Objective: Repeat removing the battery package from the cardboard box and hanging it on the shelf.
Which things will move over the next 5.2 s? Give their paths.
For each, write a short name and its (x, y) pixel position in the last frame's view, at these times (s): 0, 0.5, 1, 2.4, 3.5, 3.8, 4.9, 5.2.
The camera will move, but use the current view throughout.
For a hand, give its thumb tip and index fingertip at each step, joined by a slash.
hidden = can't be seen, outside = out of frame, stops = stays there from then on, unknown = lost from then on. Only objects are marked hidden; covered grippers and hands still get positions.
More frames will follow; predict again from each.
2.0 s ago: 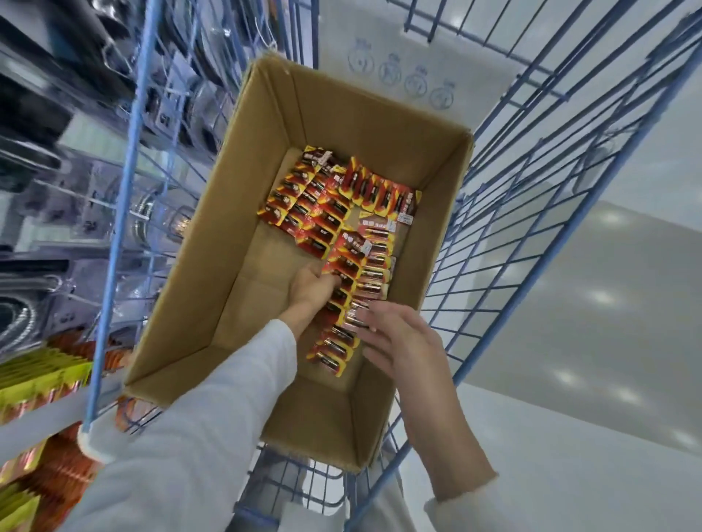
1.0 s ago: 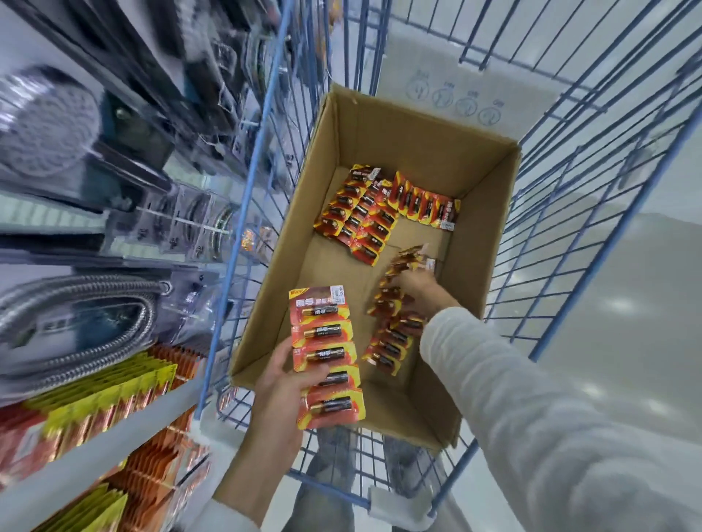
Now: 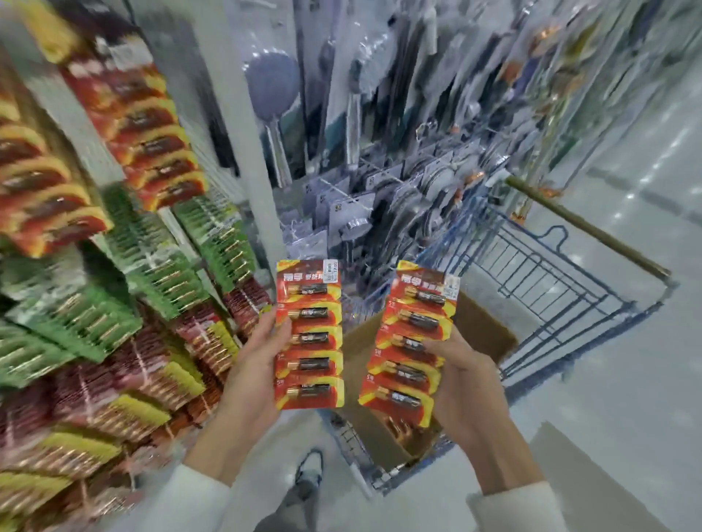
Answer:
red and yellow battery pack: (308, 335) outside hidden hidden hidden hidden hidden hidden
red and yellow battery pack: (409, 343) (107, 432) outside hidden outside outside outside hidden
left hand: (288, 326)/(297, 305) outside unknown
right hand: (414, 348)/(398, 314) (84, 432)/(69, 407) outside unknown

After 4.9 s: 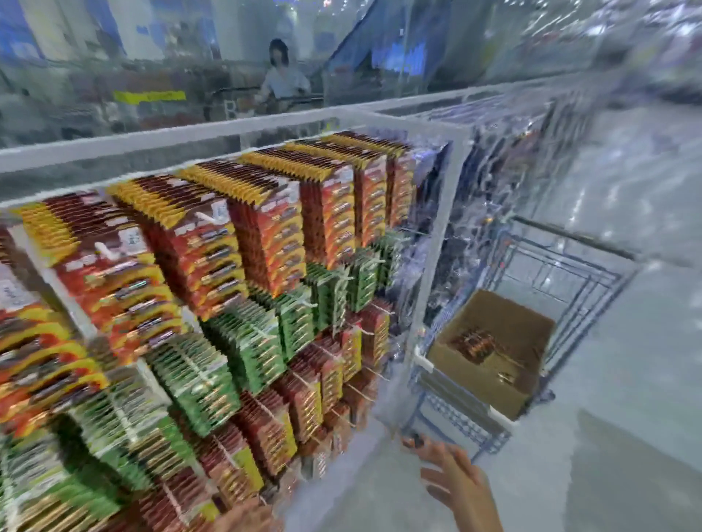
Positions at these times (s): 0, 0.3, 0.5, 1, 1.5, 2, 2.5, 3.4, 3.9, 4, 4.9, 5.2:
red and yellow battery pack: hidden (508, 383) (508, 383) (508, 383) (508, 383) (508, 383) (510, 381) (477, 343) (472, 341) (471, 335) (492, 291) (457, 329)
red and yellow battery pack: hidden hidden hidden (500, 400) (500, 400) (500, 400) (500, 400) (498, 394) (489, 388) (492, 380) (540, 266) (479, 293)
right hand: (435, 445)/(424, 453) (549, 452)/(542, 456) (594, 449)/(585, 452) (602, 396)/(592, 400) (579, 342)/(572, 345) (573, 349)/(564, 352) (573, 362)/(563, 366) (489, 392)/(508, 402) (486, 385)/(493, 388) (490, 379)/(494, 377) (536, 268)/(519, 265) (476, 269)/(449, 280)

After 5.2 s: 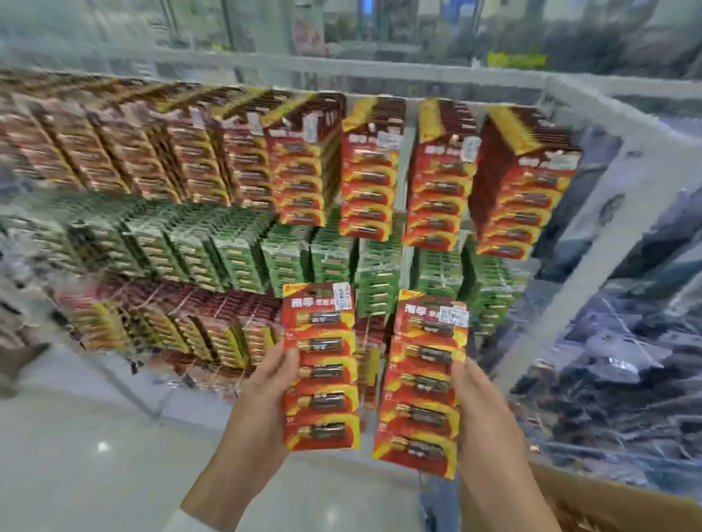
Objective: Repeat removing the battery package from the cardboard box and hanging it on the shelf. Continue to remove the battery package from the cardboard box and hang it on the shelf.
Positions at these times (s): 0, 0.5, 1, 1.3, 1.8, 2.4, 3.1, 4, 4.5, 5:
red and yellow battery pack: (320, 366) (136, 335) (176, 250) (193, 196) (203, 198) (227, 200) (235, 194) (249, 195) hidden hidden
red and yellow battery pack: (422, 383) (202, 320) (203, 270) (227, 259) (223, 245) (208, 213) (235, 185) (252, 172) (252, 172) hidden
left hand: (301, 354)/(317, 341) (66, 301)/(108, 302) (100, 207)/(132, 210) (113, 154)/(141, 156) (124, 149)/(150, 153) (152, 151)/(174, 155) (157, 139)/(180, 148) unknown
right hand: (450, 354)/(438, 346) (201, 279)/(231, 282) (194, 219)/(241, 235) (227, 221)/(249, 225) (233, 214)/(238, 215) (195, 165)/(237, 182) (230, 143)/(238, 153) unknown

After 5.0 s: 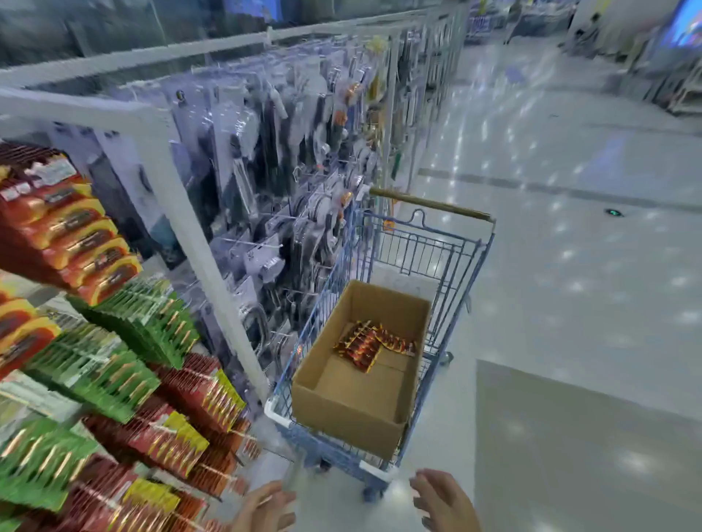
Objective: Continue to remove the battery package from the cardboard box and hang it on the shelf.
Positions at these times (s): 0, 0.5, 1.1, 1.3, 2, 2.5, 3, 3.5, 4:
red and yellow battery pack: (351, 338) (351, 338) (351, 338) (351, 338) (349, 336) (341, 353) (339, 336) (331, 318) (268, 393)
red and yellow battery pack: (367, 352) (367, 352) (367, 352) (367, 352) (367, 352) (368, 350) (380, 359) (380, 316) (331, 319)

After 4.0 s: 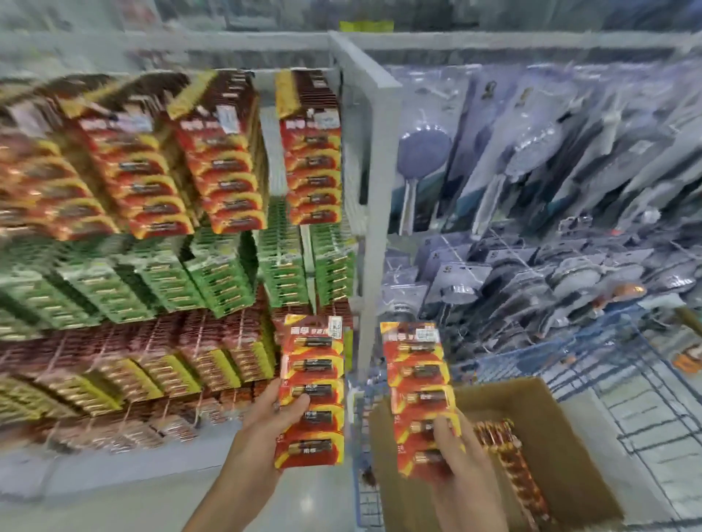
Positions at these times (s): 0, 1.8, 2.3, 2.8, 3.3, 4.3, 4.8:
red and yellow battery pack: (310, 392) hidden hidden hidden outside outside hidden
red and yellow battery pack: (421, 398) hidden hidden hidden outside outside outside

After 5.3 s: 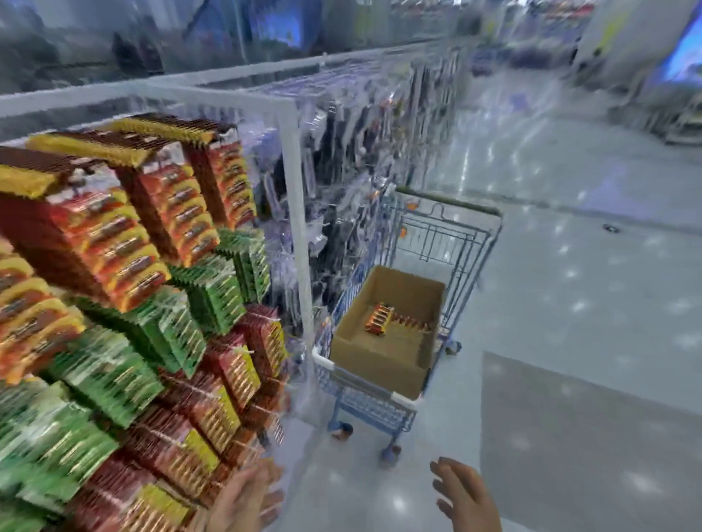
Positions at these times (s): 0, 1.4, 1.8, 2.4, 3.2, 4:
red and yellow battery pack: (378, 319) (378, 319) (378, 319) (379, 323) (375, 320) (362, 272)
red and yellow battery pack: hidden hidden hidden (387, 299) (387, 314) (407, 252)
left hand: (273, 447)/(292, 467) (384, 298)/(379, 300) (389, 317)/(373, 321) (385, 317)/(377, 322) (391, 318)/(375, 317) (354, 256)/(358, 260)
right hand: (439, 469)/(435, 466) (433, 305)/(430, 303) (425, 325)/(424, 323) (410, 310)/(407, 311) (386, 323)/(386, 323) (405, 272)/(403, 258)

